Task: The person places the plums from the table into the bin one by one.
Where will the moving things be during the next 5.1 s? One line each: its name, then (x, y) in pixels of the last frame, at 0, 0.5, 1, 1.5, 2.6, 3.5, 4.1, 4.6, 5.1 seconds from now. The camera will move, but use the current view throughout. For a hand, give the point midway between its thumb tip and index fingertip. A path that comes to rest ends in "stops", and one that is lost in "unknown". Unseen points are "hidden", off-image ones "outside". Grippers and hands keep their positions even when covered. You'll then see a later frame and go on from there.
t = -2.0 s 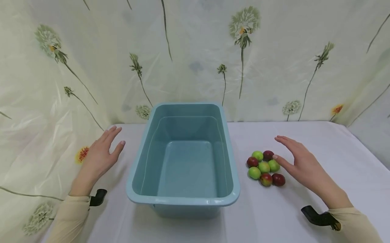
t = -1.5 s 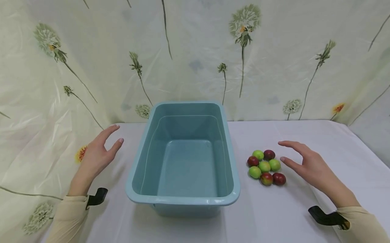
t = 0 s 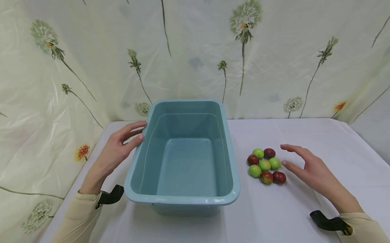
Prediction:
green plum: (274, 163) (274, 163) (274, 163) (274, 163) (274, 163) (274, 163) (275, 161) (274, 157) (271, 152)
right hand: (286, 153) (285, 154) (284, 155) (285, 156) (281, 158) (279, 161) (280, 159) (279, 156) (276, 151)

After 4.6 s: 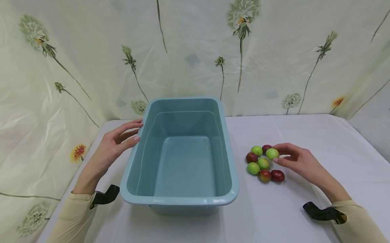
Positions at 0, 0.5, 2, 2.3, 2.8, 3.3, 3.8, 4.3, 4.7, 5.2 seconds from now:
green plum: (272, 155) (269, 149) (262, 131) (258, 125) (242, 118) (222, 115) (205, 120) (198, 125) (196, 137) (193, 162)
right hand: (277, 153) (275, 148) (268, 132) (265, 125) (250, 118) (231, 115) (214, 120) (206, 125) (205, 127) (208, 125)

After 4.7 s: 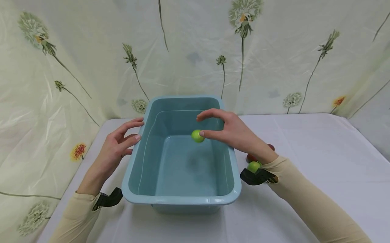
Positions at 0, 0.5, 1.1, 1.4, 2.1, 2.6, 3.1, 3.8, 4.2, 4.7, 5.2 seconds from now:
green plum: (198, 136) (195, 161) stops
right hand: (207, 126) (210, 124) (223, 120) (231, 119) (246, 121) (254, 124) (265, 128) (274, 133) (275, 138) (275, 143) (272, 147)

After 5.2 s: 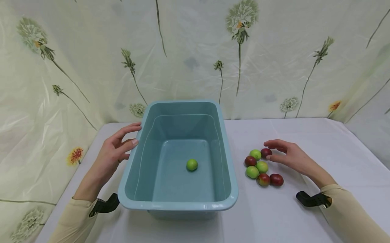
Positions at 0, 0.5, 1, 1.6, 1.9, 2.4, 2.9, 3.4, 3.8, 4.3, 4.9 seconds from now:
dark red plum: (266, 153) (266, 153) (266, 149) (266, 144) (264, 142) (259, 136) (254, 130) (250, 121) (241, 117) (230, 116) (215, 120)
right hand: (270, 150) (270, 152) (270, 149) (269, 143) (268, 141) (264, 136) (259, 130) (255, 122) (248, 119) (237, 118) (223, 121)

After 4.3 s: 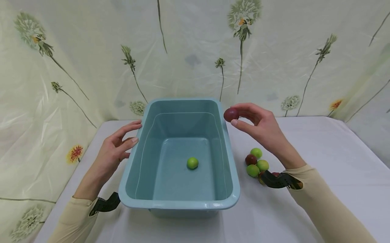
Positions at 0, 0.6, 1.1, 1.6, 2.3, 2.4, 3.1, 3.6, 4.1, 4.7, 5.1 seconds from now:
dark red plum: (232, 115) (217, 119) (208, 121) (203, 123) (166, 147) stops
right hand: (238, 116) (225, 119) (216, 121) (210, 124) (214, 122) (217, 121) (237, 120) (247, 123) (256, 129) (261, 134) (262, 138)

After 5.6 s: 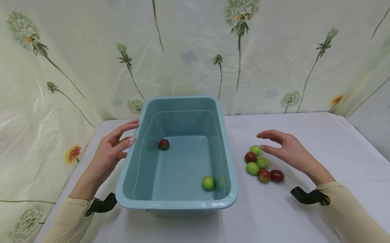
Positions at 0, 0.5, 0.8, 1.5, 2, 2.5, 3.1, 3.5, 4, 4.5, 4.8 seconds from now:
green plum: (256, 151) (256, 151) (256, 151) (256, 151) (255, 150) (257, 147) (256, 143) (256, 139) (254, 135) (252, 128) (250, 124)
right hand: (264, 141) (265, 146) (266, 148) (262, 148) (260, 149) (261, 146) (261, 142) (261, 139) (259, 133) (258, 127) (257, 124)

